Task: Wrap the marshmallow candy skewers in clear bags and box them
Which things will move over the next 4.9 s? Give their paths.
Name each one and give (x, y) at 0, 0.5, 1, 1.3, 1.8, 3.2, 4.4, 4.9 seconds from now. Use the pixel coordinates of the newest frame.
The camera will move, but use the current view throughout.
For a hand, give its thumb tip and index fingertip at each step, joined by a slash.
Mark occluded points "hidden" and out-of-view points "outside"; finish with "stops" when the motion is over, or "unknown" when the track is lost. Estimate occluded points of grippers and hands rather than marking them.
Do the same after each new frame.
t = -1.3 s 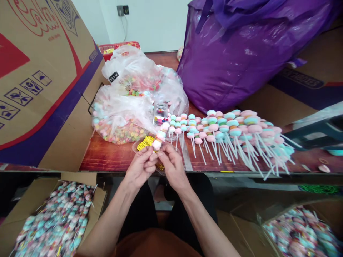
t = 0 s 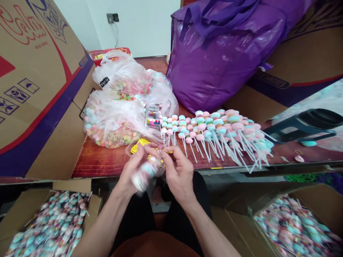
bagged marshmallow skewer: (146, 173) (181, 150) hidden hidden hidden hidden hidden hidden
clear printed candy bag: hidden hidden hidden (149, 111) (154, 133) (140, 141) (144, 138) (146, 144)
pastel marshmallow skewer: hidden hidden hidden hidden hidden (165, 122) (170, 149) (159, 152)
gold twist tie: (165, 152) (182, 173) hidden hidden hidden hidden hidden hidden
left hand: (145, 143)/(156, 156) (184, 161)/(181, 164) (152, 116)/(152, 116) (147, 115)/(147, 108) (154, 120)/(149, 116) (136, 135)/(134, 137) (136, 131)/(134, 134) (140, 135)/(139, 139)
right hand: (163, 153)/(160, 157) (183, 175)/(178, 177) unknown

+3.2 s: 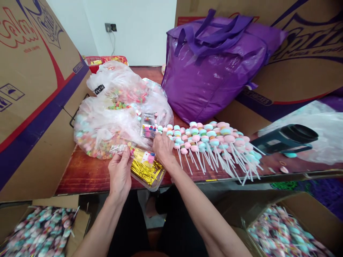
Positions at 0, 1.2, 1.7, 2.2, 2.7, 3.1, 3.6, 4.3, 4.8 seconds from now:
clear printed candy bag: (134, 153) (139, 149) (140, 156) (145, 160) (147, 158) (142, 155) (129, 158) (114, 159) (130, 150)
pastel marshmallow skewer: (160, 131) (165, 161) (153, 164) (151, 166) (149, 160) (142, 157) (129, 158) (114, 161) (130, 152)
left hand: (130, 147)/(128, 149) (130, 142)/(128, 145) (134, 148)/(133, 150) (144, 152)/(143, 150) (149, 155)/(148, 153) (147, 157)/(147, 156) (139, 166)/(141, 163) (121, 172)/(123, 172) (131, 165)/(131, 165)
right hand: (158, 138)/(157, 137) (186, 183)/(181, 181) (174, 183)/(169, 182) (164, 184)/(163, 192) (158, 178)/(157, 184) (156, 180)/(157, 192) (145, 182)/(147, 195) (157, 163)/(153, 164) (154, 163)/(152, 166)

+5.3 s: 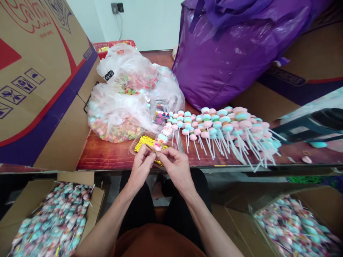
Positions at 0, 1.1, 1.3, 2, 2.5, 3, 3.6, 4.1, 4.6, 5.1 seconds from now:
clear printed candy bag: (163, 136) (164, 137) (165, 136) (165, 146) (256, 165) hidden hidden hidden hidden hidden
pastel marshmallow skewer: (162, 138) (164, 139) (164, 138) (164, 148) (256, 167) hidden hidden hidden hidden hidden
clear printed candy bag: hidden hidden hidden hidden hidden (161, 111) (156, 141) (152, 143) (138, 134) (135, 132)
gold twist tie: (156, 152) (164, 154) (161, 151) (159, 154) (243, 186) hidden hidden hidden hidden hidden
right hand: (156, 152)/(158, 157) (167, 154)/(166, 159) (168, 158)/(161, 154) (170, 152)/(163, 155) (248, 188)/(243, 190) (279, 185)/(281, 184) (164, 140)/(161, 141) (165, 140)/(167, 154) (170, 129)/(171, 130) (186, 137)/(183, 143)

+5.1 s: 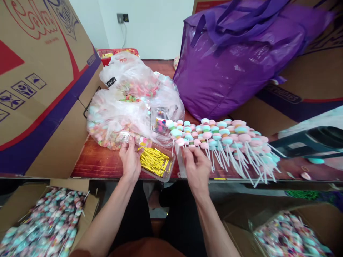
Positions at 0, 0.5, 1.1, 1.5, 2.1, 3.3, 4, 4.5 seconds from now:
clear printed candy bag: (134, 141) (140, 140) (139, 142) (143, 144) (150, 149) (152, 149) (150, 143) (151, 148)
pastel marshmallow skewer: (176, 133) (170, 160) (172, 160) (166, 165) (163, 161) (158, 156) (157, 151) (156, 153)
right hand: (185, 149)/(182, 154) (189, 176)/(184, 177) (191, 178)/(188, 179) (188, 179)/(183, 180) (179, 175)/(174, 178) (169, 169)/(167, 179) (171, 166)/(166, 167) (169, 167)/(165, 172)

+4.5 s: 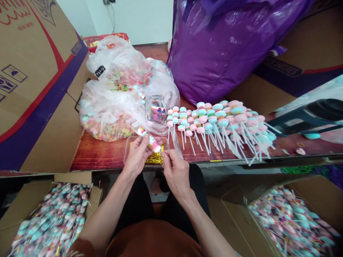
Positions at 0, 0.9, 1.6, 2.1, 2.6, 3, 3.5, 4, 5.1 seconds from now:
clear printed candy bag: (146, 136) (133, 131) (122, 136) (125, 128) (134, 126) (144, 128) (154, 133) (156, 134) (156, 130)
pastel marshmallow skewer: (150, 140) (135, 132) (122, 137) (126, 129) (134, 127) (143, 130) (154, 133) (156, 135) (156, 131)
gold twist tie: hidden hidden hidden hidden (153, 149) (140, 147) (146, 146) (149, 150) (156, 147)
left hand: (151, 134)/(154, 138) (148, 144)/(152, 141) (127, 150)/(127, 152) (128, 143)/(128, 146) (136, 139)/(130, 141) (142, 145)/(137, 143) (147, 143)/(144, 151) (148, 145)/(148, 148) (154, 145)/(150, 148)

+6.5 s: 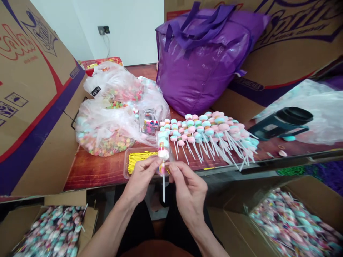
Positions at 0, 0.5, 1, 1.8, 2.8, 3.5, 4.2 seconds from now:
clear printed candy bag: hidden hidden (151, 119) (144, 156) (133, 145) (138, 145) (141, 147)
pastel marshmallow skewer: (162, 127) (162, 127) (162, 127) (162, 127) (164, 130) (167, 153) (156, 157)
left hand: (163, 159)/(167, 166) (157, 123)/(160, 122) (150, 116)/(150, 118) (148, 152)/(145, 156) (123, 139)/(124, 145) (131, 139)/(132, 143) (140, 143)/(141, 143)

